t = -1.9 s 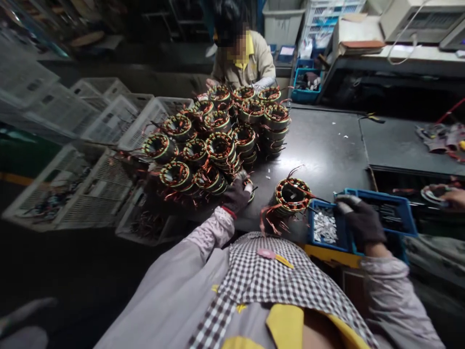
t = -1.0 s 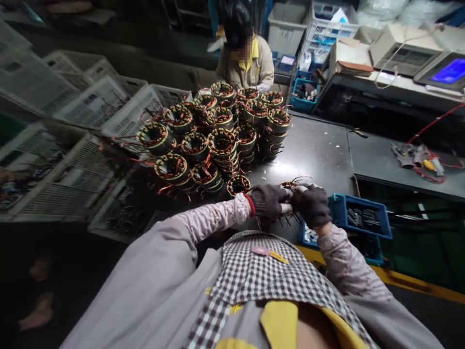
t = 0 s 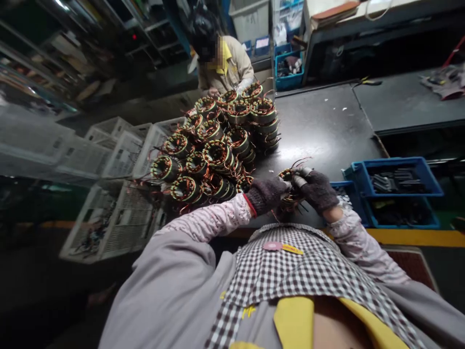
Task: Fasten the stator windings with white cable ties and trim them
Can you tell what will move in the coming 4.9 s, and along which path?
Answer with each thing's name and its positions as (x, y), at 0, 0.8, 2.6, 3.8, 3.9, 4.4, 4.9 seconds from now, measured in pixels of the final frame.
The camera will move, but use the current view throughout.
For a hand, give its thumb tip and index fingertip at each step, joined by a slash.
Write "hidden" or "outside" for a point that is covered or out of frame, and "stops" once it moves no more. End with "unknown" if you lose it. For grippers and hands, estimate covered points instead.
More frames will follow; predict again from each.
copper-wound stator: (290, 184) (291, 186) (295, 180) (242, 183) stops
left hand: (284, 191)/(285, 191) (282, 179)/(281, 167) (303, 201)/(301, 193) (291, 205)/(287, 198) (293, 206)/(287, 198) (293, 202)/(289, 197) (282, 201)/(282, 194)

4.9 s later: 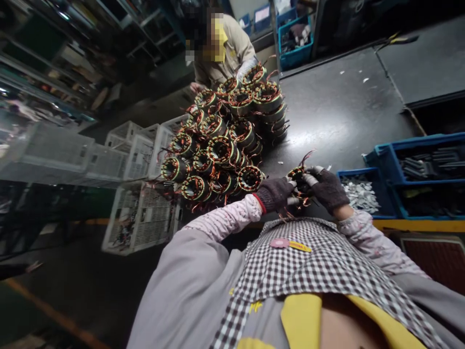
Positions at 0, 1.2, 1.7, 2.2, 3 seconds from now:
copper-wound stator: (300, 185) (251, 177) (251, 177) hidden hidden
copper-wound stator: hidden (304, 186) (302, 182) (248, 173) (245, 175)
left hand: (295, 195)/(294, 186) (308, 204)/(312, 190) unknown
right hand: (304, 175)/(301, 173) (351, 193)/(343, 194) (300, 166)/(301, 164) (346, 172)/(336, 173) (316, 191)/(311, 193)

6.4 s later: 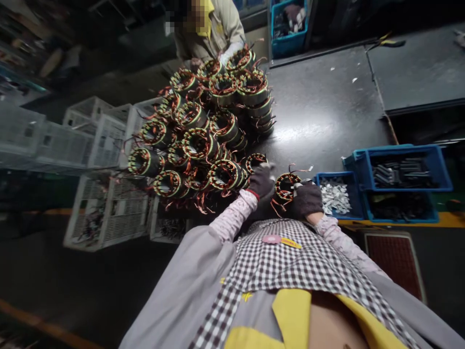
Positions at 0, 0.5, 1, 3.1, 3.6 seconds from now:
copper-wound stator: (288, 187) (289, 185) (289, 186) (287, 185) (269, 162)
right hand: (291, 192)/(294, 191) (290, 188)/(289, 186) (299, 182)/(299, 185) (297, 172)/(295, 174) (325, 180)/(325, 179)

